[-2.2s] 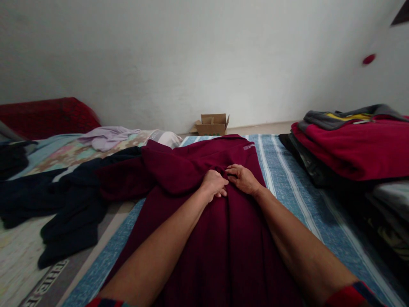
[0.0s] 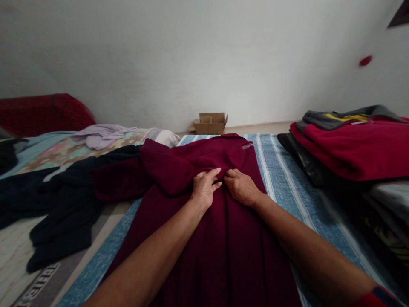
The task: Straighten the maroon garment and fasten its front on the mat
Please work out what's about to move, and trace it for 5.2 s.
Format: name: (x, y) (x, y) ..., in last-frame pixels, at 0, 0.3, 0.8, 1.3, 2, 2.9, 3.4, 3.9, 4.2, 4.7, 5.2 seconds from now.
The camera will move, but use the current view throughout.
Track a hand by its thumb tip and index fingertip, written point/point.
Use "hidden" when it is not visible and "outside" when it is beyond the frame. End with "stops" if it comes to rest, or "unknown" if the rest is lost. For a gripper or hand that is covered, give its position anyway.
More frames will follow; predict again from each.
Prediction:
left hand: (221, 171)/(216, 173) (221, 174)/(218, 176) (221, 180)/(214, 188) (222, 188)/(222, 188) (219, 188)/(221, 186) (205, 174)/(208, 170) (201, 170)/(204, 168) (196, 171)/(201, 170) (206, 183)/(207, 187) (211, 187)/(211, 183) (214, 184)/(215, 179)
right hand: (226, 182)/(226, 186) (226, 185)/(224, 187) (227, 189)/(218, 184) (231, 183)/(225, 180) (229, 184)/(222, 178) (229, 183)/(221, 176) (220, 185)/(224, 181) (227, 180)/(224, 179) (228, 179)/(225, 175) (228, 176)/(228, 174) (228, 174)/(229, 176)

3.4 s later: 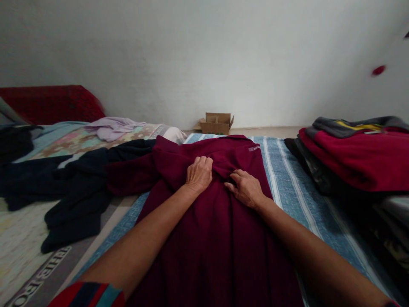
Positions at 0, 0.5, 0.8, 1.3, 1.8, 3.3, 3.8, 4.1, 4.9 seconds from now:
left hand: (208, 168)/(211, 166) (203, 169)/(208, 168) (212, 180)/(212, 185) (217, 185)/(216, 182) (220, 182)/(221, 178) (220, 179)/(221, 181) (222, 184)/(225, 184) (223, 187)/(226, 185) (231, 168)/(226, 168)
right hand: (226, 184)/(230, 181) (232, 179)/(230, 179) (234, 178)/(231, 175) (234, 175)/(234, 174) (234, 174)/(234, 176) (236, 173)/(236, 177) (235, 174)/(236, 176) (232, 175)/(232, 178) (228, 182)/(226, 179)

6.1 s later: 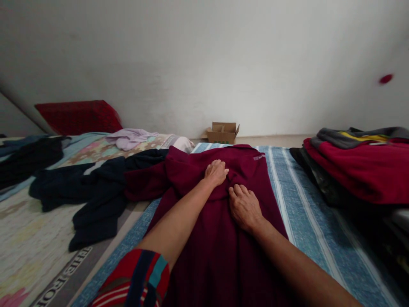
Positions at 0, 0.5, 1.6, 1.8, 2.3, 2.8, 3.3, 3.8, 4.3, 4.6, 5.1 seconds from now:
left hand: (229, 170)/(226, 168) (217, 167)/(216, 164) (176, 154)/(171, 158) (178, 143)/(172, 144) (264, 279)/(265, 268) (247, 231)/(252, 224) (227, 189)/(229, 189) (233, 189)/(233, 194) (232, 188)/(229, 193) (234, 195)/(236, 190) (246, 198)/(246, 184)
right hand: (232, 198)/(229, 189) (231, 197)/(229, 193) (230, 198)/(228, 193) (229, 198)/(228, 192) (239, 191)/(234, 196) (245, 190)/(242, 196) (251, 183)/(248, 183) (256, 184)/(260, 181) (259, 184)/(262, 179) (260, 183)/(262, 178) (263, 183)/(263, 177)

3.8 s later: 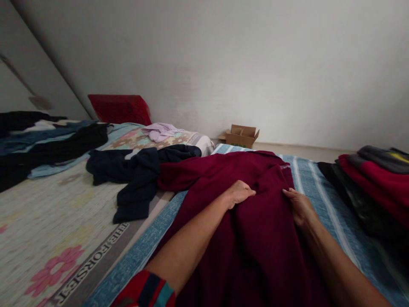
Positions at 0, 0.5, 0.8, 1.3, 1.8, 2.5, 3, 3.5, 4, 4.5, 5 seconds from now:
left hand: (256, 193)/(255, 198) (255, 191)/(252, 196) (257, 199)/(260, 194) (269, 205)/(270, 190) (266, 196)/(267, 197) (258, 193)/(264, 197) (264, 194)/(270, 194) (257, 192)/(264, 185) (270, 196)/(272, 187) (253, 186)/(258, 189) (254, 188)/(255, 186)
right hand: (280, 192)/(285, 190) (283, 192)/(286, 189) (284, 192)/(287, 188) (287, 193)/(287, 187) (287, 192)/(286, 187) (286, 190)/(285, 185) (281, 179)/(271, 173) (286, 179)/(279, 176) (282, 177)/(274, 175) (268, 192)/(263, 186) (263, 222)/(265, 229)

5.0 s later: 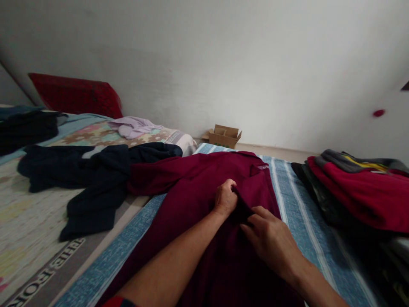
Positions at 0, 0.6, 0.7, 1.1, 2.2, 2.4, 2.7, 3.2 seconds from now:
left hand: (236, 190)/(238, 188) (245, 187)/(244, 188) (246, 186)/(245, 188) (241, 195)/(245, 189) (239, 190)/(240, 188) (233, 190)/(238, 188) (229, 189)/(233, 189) (241, 196)/(249, 195)
right hand: (245, 225)/(248, 232) (276, 199)/(274, 204) (278, 197)/(276, 202) (268, 203)/(269, 214) (263, 192)/(266, 195) (265, 189)/(266, 190) (266, 187)/(270, 189) (270, 194)/(269, 191)

